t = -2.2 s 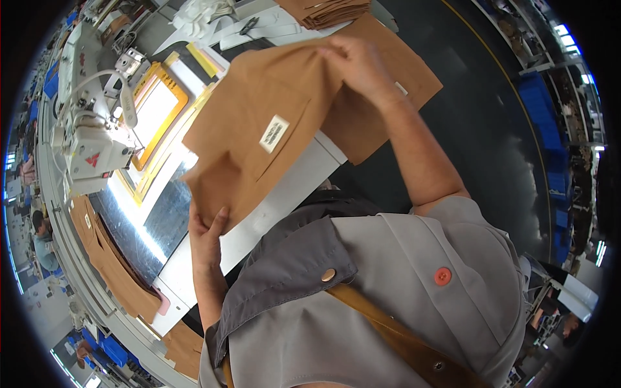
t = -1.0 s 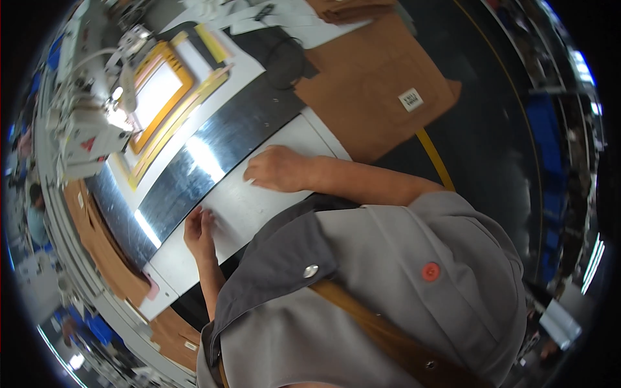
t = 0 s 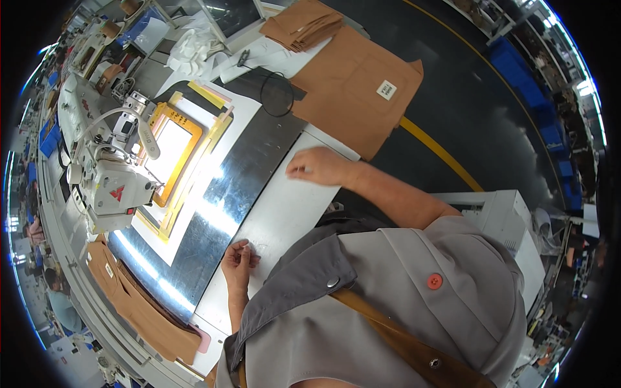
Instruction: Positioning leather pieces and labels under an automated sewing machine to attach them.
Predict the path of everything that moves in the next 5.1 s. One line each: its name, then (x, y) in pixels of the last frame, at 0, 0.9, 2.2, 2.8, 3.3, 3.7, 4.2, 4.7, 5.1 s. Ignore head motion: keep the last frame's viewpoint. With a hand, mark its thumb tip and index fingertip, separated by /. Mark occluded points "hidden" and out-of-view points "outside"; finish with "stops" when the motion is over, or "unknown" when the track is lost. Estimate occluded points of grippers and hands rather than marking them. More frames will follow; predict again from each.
white interfacing strip: (247, 64) (243, 69) (213, 185) (198, 186) hidden hidden hidden hidden hidden
left hand: (246, 246)/(246, 242) (246, 253)/(249, 254) (209, 204)/(214, 207) (188, 213)/(177, 212) (215, 196)/(184, 191) (213, 193)/(182, 190) stops
right hand: (292, 177)/(291, 172) (263, 66)/(258, 60) (226, 170)/(227, 166) (210, 157)/(207, 146) (223, 175)/(208, 157) (219, 174)/(206, 149) stops

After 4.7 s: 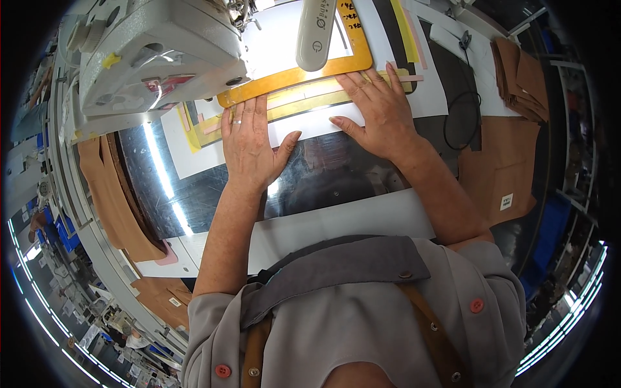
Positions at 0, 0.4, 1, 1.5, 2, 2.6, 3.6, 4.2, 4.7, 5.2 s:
left hand: (298, 131)/(259, 94) (302, 131)/(261, 95) (301, 128)/(258, 91) (313, 114)/(268, 77) (160, 188)/(146, 190) (142, 204)/(144, 202) (144, 211)/(142, 204) (217, 236)/(192, 232) (215, 235)/(191, 230) unknown
right hand: (333, 119)/(342, 75) (328, 119)/(343, 73) (329, 115)/(343, 70) (351, 91)/(378, 52) (363, 73)/(395, 38) (371, 66)/(395, 37) (367, 59)/(383, 39) (360, 42)/(379, 18) (363, 34)/(383, 13) (367, 36)/(389, 16)

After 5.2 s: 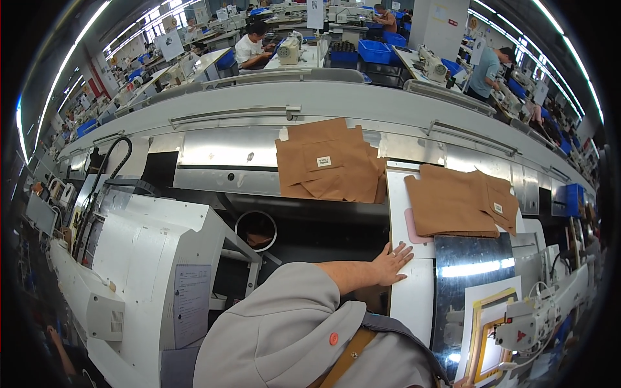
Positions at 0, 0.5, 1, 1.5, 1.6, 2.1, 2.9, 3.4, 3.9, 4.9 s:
large plain brown panel: (451, 204) (451, 204) (451, 204) (451, 204) (451, 204) (451, 204) (449, 203) (459, 222) (435, 309) (427, 303)
right hand: (467, 380)/outside (466, 381)/outside (466, 383)/outside (465, 384)/outside (466, 383)/outside (462, 384)/outside (461, 383)/outside (463, 382)/outside (463, 385)/(470, 387) (450, 323)/(466, 316)

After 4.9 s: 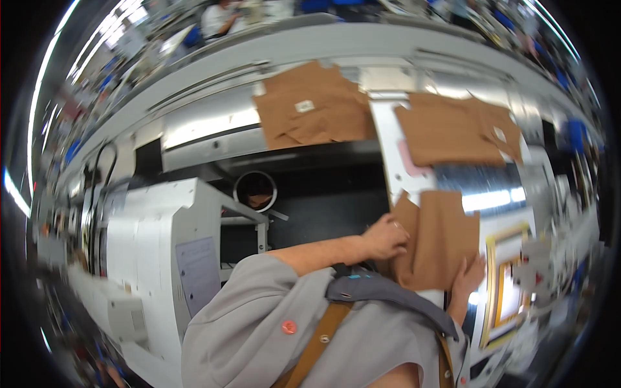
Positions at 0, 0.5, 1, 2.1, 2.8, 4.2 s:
large plain brown panel: (437, 241) (434, 275) (447, 318) (438, 303) (454, 301) (464, 292)
left hand: (401, 252)/(403, 243) (402, 235)/(406, 220) (472, 273)/(473, 276) (466, 258)/(470, 246) (489, 247)/(494, 238) (493, 219)/(498, 214)
right hand: (464, 262)/(480, 253) (440, 320)/(445, 322) (428, 366)/(426, 371) (458, 330)/(463, 335) (482, 330)/(487, 333) (511, 315)/(514, 317)

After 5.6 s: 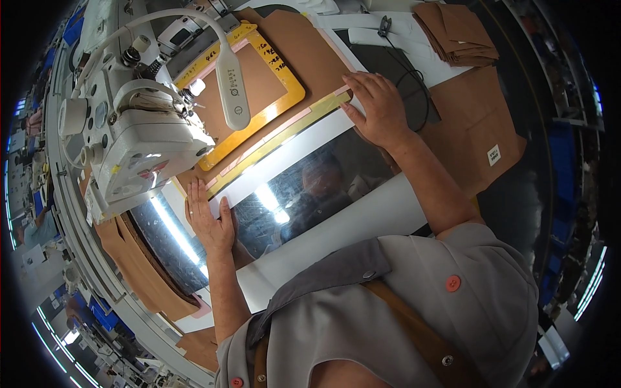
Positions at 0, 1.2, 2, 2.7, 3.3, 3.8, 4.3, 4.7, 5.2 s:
large plain brown panel: (264, 97) (247, 98) stops
left hand: (224, 198)/(201, 181) (232, 185)/(202, 174) (221, 193)/(198, 178) (215, 195)/(197, 181) (216, 196)/(199, 181) (216, 195)/(198, 181) (213, 194)/(197, 180) (210, 197)/(194, 182) (205, 202)/(187, 193)
right hand: (343, 105)/(346, 77) (355, 91)/(349, 68) (342, 98)/(341, 72) (342, 98)/(340, 73) (344, 98)/(342, 72) (346, 95)/(344, 69) (342, 96)/(341, 71) (338, 99)/(339, 73) (407, 40)/(414, 24)

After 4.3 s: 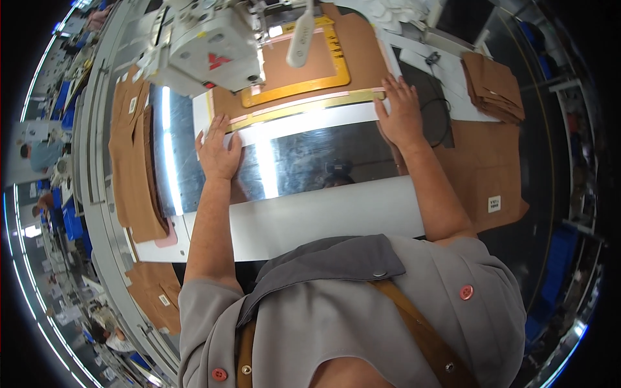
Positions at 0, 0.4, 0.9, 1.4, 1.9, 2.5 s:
small brown piece with label: (495, 85) (495, 85) (495, 85) (494, 86) (332, 115) (323, 116)
left hand: (234, 135)/(227, 117) (230, 138)/(223, 119) (224, 139)/(213, 124) (230, 139)/(223, 125) (324, 128)/(317, 108) (298, 111)/(297, 102)
right hand: (378, 100)/(385, 80) (374, 101)/(383, 81) (447, 74)/(457, 63) (491, 69)/(494, 65) (354, 85)/(349, 83) (289, 85)/(294, 85)

